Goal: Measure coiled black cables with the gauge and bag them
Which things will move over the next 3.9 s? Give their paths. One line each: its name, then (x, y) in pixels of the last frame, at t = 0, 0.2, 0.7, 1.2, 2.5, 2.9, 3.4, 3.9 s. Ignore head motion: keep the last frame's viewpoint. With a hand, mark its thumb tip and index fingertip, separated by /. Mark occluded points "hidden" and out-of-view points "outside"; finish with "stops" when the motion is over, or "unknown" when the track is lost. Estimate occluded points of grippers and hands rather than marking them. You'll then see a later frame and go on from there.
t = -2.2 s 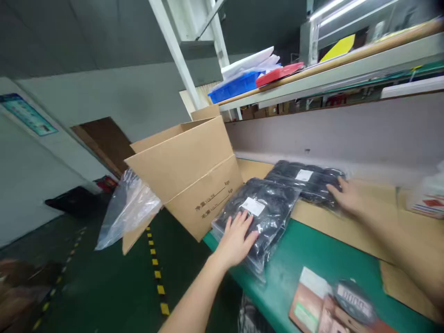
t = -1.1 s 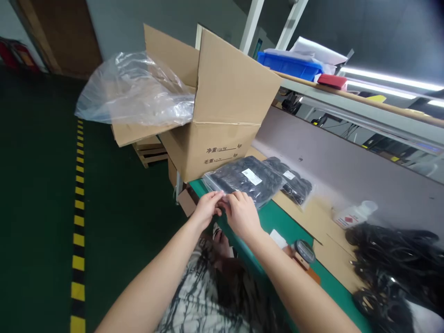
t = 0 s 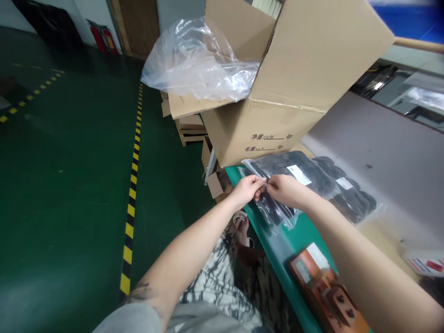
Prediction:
left hand: (268, 176)/(262, 186) (267, 177)/(261, 187) (264, 175)/(259, 186) (267, 179)/(264, 186) (263, 201)/(270, 193) (271, 211)/(277, 201) (287, 236)/(291, 223) (266, 191)/(275, 169)
right hand: (268, 186)/(272, 193) (266, 188)/(272, 193) (258, 186)/(264, 186) (263, 180)/(267, 181) (263, 182)/(266, 182) (263, 179)/(267, 182) (265, 176)/(271, 182) (270, 183)/(269, 190)

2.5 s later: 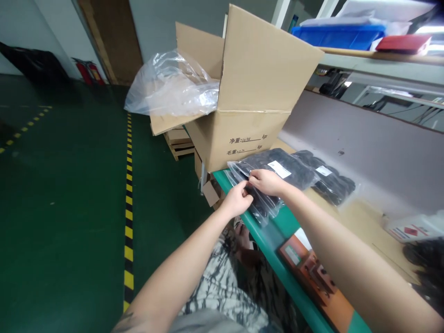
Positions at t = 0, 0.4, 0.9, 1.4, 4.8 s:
left hand: (249, 198)/(254, 190) (257, 205)/(261, 195) (272, 224)/(275, 213) (251, 188)/(256, 167) (344, 231)/(343, 220)
right hand: (247, 181)/(250, 181) (247, 177)/(251, 180) (248, 175)/(254, 179) (251, 180)/(252, 186) (240, 298)/(237, 285)

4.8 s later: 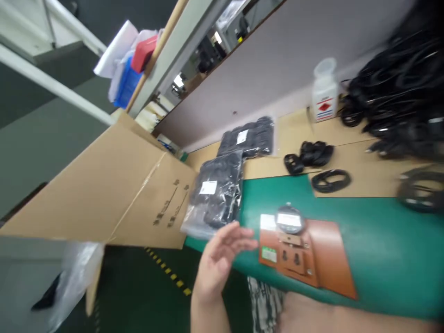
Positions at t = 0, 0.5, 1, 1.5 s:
left hand: (231, 257)/(240, 224) (207, 236)/(194, 220) (221, 225)/(202, 209) (208, 230)/(194, 217)
right hand: outside (296, 331)/outside outside outside

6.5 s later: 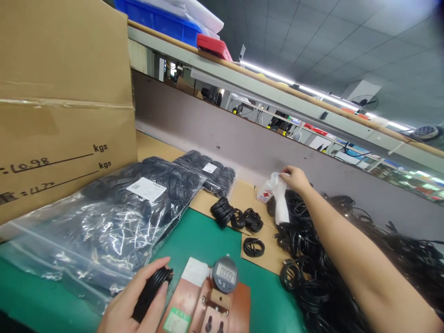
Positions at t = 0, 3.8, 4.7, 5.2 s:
white wiping cloth: (280, 196) (271, 190) (271, 189) (289, 187)
right hand: (278, 174)/(280, 172) (269, 181)/(271, 178) (269, 179)/(270, 177) (307, 173)/(306, 173)

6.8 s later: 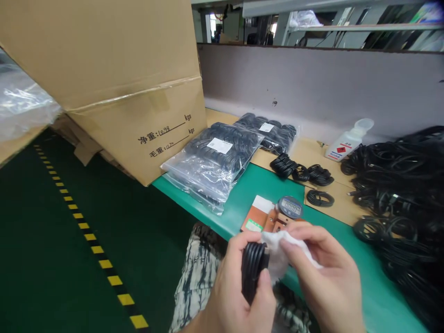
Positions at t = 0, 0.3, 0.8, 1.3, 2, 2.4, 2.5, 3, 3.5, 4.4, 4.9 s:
coiled black cable: (254, 268) (249, 267) (237, 267) (237, 267) (230, 274) (222, 285) (224, 278) (227, 279) (205, 270) (212, 262) (211, 263)
white wiping cloth: (283, 250) (280, 249) (271, 255) (266, 256) (261, 259) (252, 259) (252, 265) (231, 247) (231, 280) (235, 271) (263, 259)
left hand: (259, 271)/(253, 238) (260, 269)/(251, 238) (251, 268)/(242, 239) (250, 272)/(241, 242) (239, 273)/(234, 243) (224, 294)/(231, 262) (222, 289)/(233, 259) (229, 295)/(237, 261) (218, 261)/(211, 249) (221, 255)/(212, 240) (222, 268)/(211, 240)
right hand: (280, 242)/(285, 243) (280, 243)/(286, 244) (284, 246)/(290, 245) (274, 243)/(281, 242) (272, 247)/(276, 242) (262, 255)/(263, 253) (260, 261)/(260, 259) (238, 265)/(247, 261) (241, 260)/(247, 255) (248, 257)/(255, 249) (283, 266)/(289, 245)

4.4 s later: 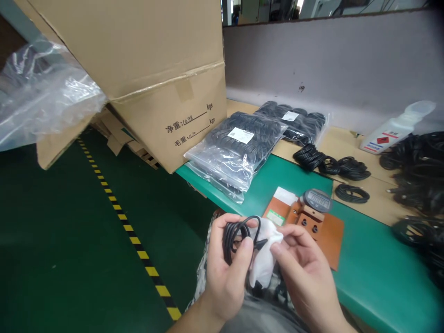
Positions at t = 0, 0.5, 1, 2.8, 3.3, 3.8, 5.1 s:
coiled black cable: (239, 240) (240, 241) (271, 295) hidden (259, 229) (258, 245) (265, 264)
white wiping cloth: (264, 251) (291, 240) (277, 242) outside (439, 218) stops
left hand: (249, 235)/(238, 222) (250, 247)/(239, 221) (269, 284)/(279, 265) unknown
right hand: (276, 240)/(281, 234) (314, 253)/(320, 234) (298, 257)/(298, 241) outside (442, 220)/outside (274, 268)/(268, 260) (275, 255)/(266, 253)

